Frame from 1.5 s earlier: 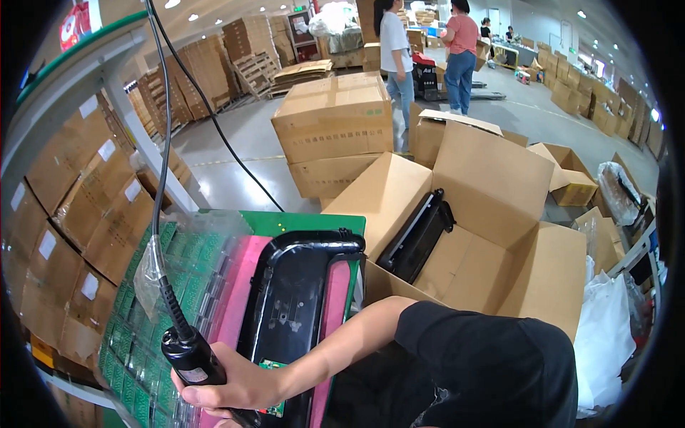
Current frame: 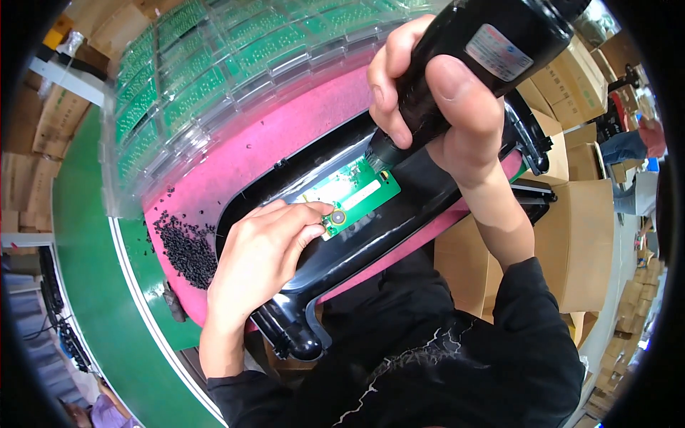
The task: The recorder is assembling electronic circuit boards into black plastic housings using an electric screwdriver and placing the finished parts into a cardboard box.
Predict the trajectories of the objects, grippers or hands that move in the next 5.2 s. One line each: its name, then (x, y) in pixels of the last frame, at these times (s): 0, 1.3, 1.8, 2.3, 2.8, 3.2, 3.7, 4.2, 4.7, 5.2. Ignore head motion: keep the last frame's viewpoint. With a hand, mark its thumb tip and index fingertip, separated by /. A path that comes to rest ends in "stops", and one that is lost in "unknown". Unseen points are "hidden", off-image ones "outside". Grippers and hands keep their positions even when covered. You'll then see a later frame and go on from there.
black electric screwdriver: (471, 70) (461, 155) (370, 117) (385, 121) (426, 123) (357, 133) (295, 127) (418, 150) (464, 225) (445, 236)
left hand: (322, 230)/(315, 224) (312, 217)/(311, 212) (299, 209)/(296, 206) (301, 203)/(304, 195) (281, 185)/(278, 192) (275, 180)/(273, 193) (281, 182)/(275, 188) (303, 200)/(298, 199) (321, 228)/(312, 214) (324, 233)/(314, 222)
right hand: (431, 63)/(386, 62) (633, 211)/(476, 87) (344, 122)/(294, 112) (467, 33)/(340, 67) (518, 86)/(358, 76) (358, 170)/(289, 121) (274, 189)/(251, 150) (572, 70)/(438, 56) (624, 316)/(590, 184) (589, 333)/(475, 220)

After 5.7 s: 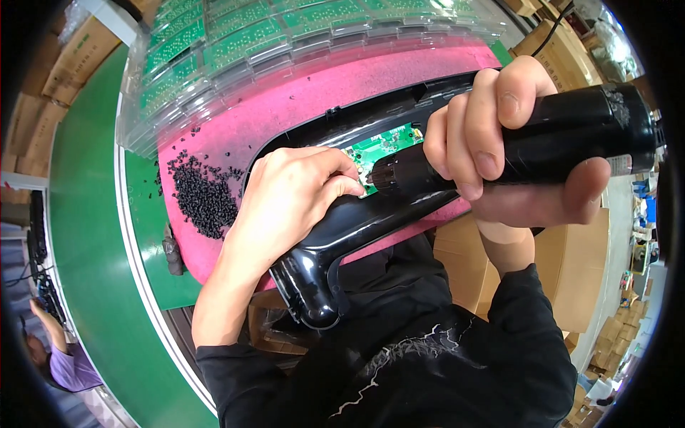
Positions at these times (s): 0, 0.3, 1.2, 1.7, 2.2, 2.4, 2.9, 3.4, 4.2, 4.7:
black electric screwdriver: (514, 144) (517, 143) (517, 137) (496, 118) (509, 146) (516, 153) (535, 111) (517, 87) (445, 50) (445, 50)
black plastic housing with circuit board: (396, 203) (396, 203) (396, 203) (396, 203) (396, 203) (396, 203) (396, 203) (396, 203) (435, 141) (433, 175)
left hand: (356, 189)/(344, 173) (360, 192)/(345, 176) (354, 171)/(352, 162) (342, 145)/(331, 153) (350, 188)/(343, 177) (362, 186)/(356, 176) (360, 201)/(361, 165) (354, 199)/(354, 167) (352, 172)/(349, 152) (292, 164)/(275, 125)
right hand: (625, 187)/(511, 96) (624, 197)/(538, 105) (627, 192)/(515, 93) (528, 144)/(396, 98) (594, 251)/(454, 109) (635, 222)/(534, 79) (604, 123)/(518, 64) (508, 89)/(473, 74) unknown

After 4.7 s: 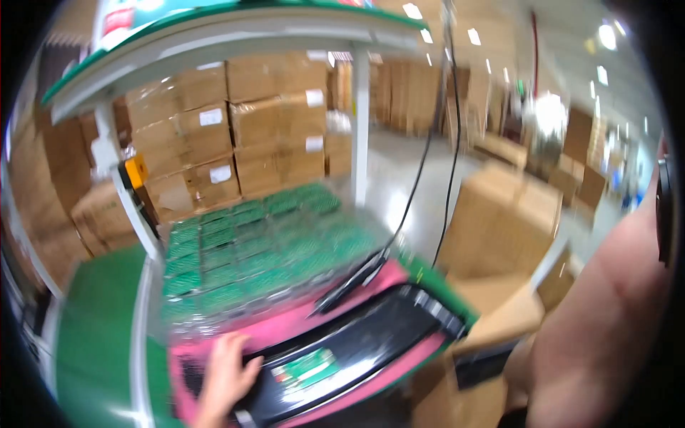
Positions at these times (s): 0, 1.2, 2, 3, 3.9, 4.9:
black plastic housing with circuit board: (337, 358) (69, 373) outside stops
black plastic housing: (484, 365) (484, 365) (491, 356) (488, 376) (366, 360) (360, 362)
left hand: (260, 358)/(248, 335) (90, 423)/(87, 411) (167, 342)/(162, 326) (316, 391)/(328, 390) (271, 359)/(274, 345) (271, 338)/(243, 306)
right hand: (583, 322)/(620, 220) (379, 395)/(383, 375) (508, 325)/(521, 321) (464, 384)/(459, 389) (375, 416)/(363, 412) (207, 266)/(220, 199)

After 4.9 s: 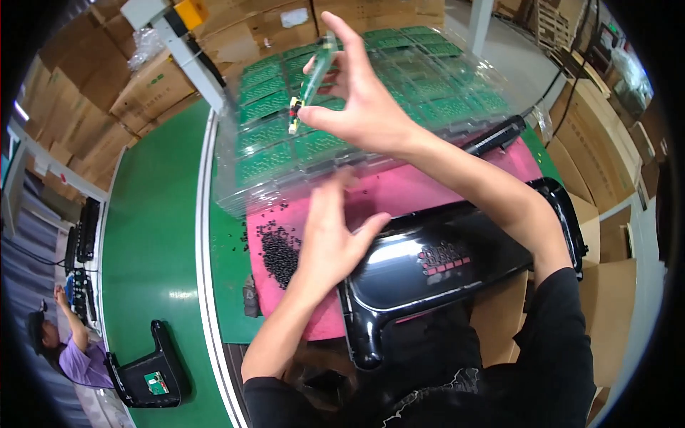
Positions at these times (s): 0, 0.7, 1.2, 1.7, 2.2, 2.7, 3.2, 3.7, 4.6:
black electric screwdriver: (492, 138) (492, 138) (492, 138) (492, 138) (492, 138) (492, 138) (492, 138) (491, 130) (510, 193)
black plastic housing: (455, 255) (455, 255) (455, 255) (455, 255) (455, 255) (455, 255) (449, 256) (450, 271) (450, 271)
green circuit board: (312, 83) (456, 227) (460, 239) (471, 265) (453, 241) (452, 241) (440, 254) stops
pinch of small black screws: hidden hidden hidden hidden hidden hidden hidden (321, 248) (416, 254)
left hand: (383, 217)/(349, 173) (411, 270)/(391, 193) (409, 287)/(419, 227) (413, 299)/(432, 250) (406, 284)/(414, 236) (404, 286)/(413, 238) (385, 242)/(381, 217) (317, 255)/(321, 235) (405, 259)/(409, 243)
right hand: (305, 118)/(325, 25) (450, 251)/(458, 175) (472, 260)/(471, 217) (487, 286)/(482, 251) (471, 267)/(469, 226) (471, 266)/(468, 226) (519, 189)/(518, 151) (516, 103)/(530, 93) (573, 143)/(517, 137)

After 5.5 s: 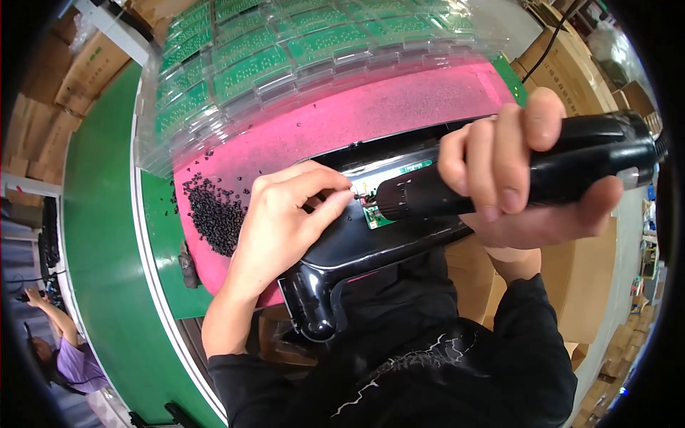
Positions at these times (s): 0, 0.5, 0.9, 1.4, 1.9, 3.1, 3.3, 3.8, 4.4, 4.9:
black electric screwdriver: (514, 168) (509, 182) (515, 190) (542, 196) (538, 127) (516, 190) (500, 171) (514, 195) (516, 194) (501, 183)
pinch of small black screws: (359, 197) (357, 199) (363, 204) hidden hidden hidden hidden (372, 210) (372, 201) (359, 198)
left hand: (338, 193)/(341, 182) (343, 203)/(342, 191) (357, 215)/(356, 202) (363, 211)/(360, 201) (356, 218)/(354, 209) (353, 197)/(352, 192) (337, 175)/(334, 179) (361, 220)/(355, 212) (364, 212)/(358, 201) (361, 210)/(349, 195)
right hand: (623, 206)/(537, 133) (616, 232)/(540, 148) (630, 250)/(577, 168) (609, 264)/(540, 171) (555, 118)/(489, 93) (615, 214)/(525, 149) (555, 213)/(446, 164) (630, 254)/(588, 166) (635, 257)/(591, 160) (621, 249)/(569, 148)

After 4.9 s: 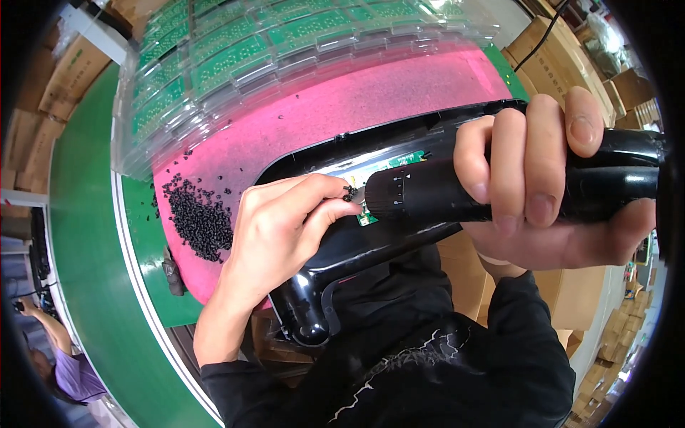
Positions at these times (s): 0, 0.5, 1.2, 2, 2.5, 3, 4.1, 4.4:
black electric screwdriver: (514, 180) (547, 173) (479, 111) (528, 183) (512, 177) (500, 176) (489, 98) (478, 100)
pinch of small black screws: (350, 194) (358, 184) (363, 196) (368, 208) hidden hidden hidden hidden
left hand: (353, 207)/(340, 191) (347, 194)/(338, 182) (342, 194)/(337, 187) (353, 211)/(355, 195) (334, 176)/(339, 163) (195, 137)/(204, 129) (306, 202)/(313, 182) (303, 203)/(308, 187)

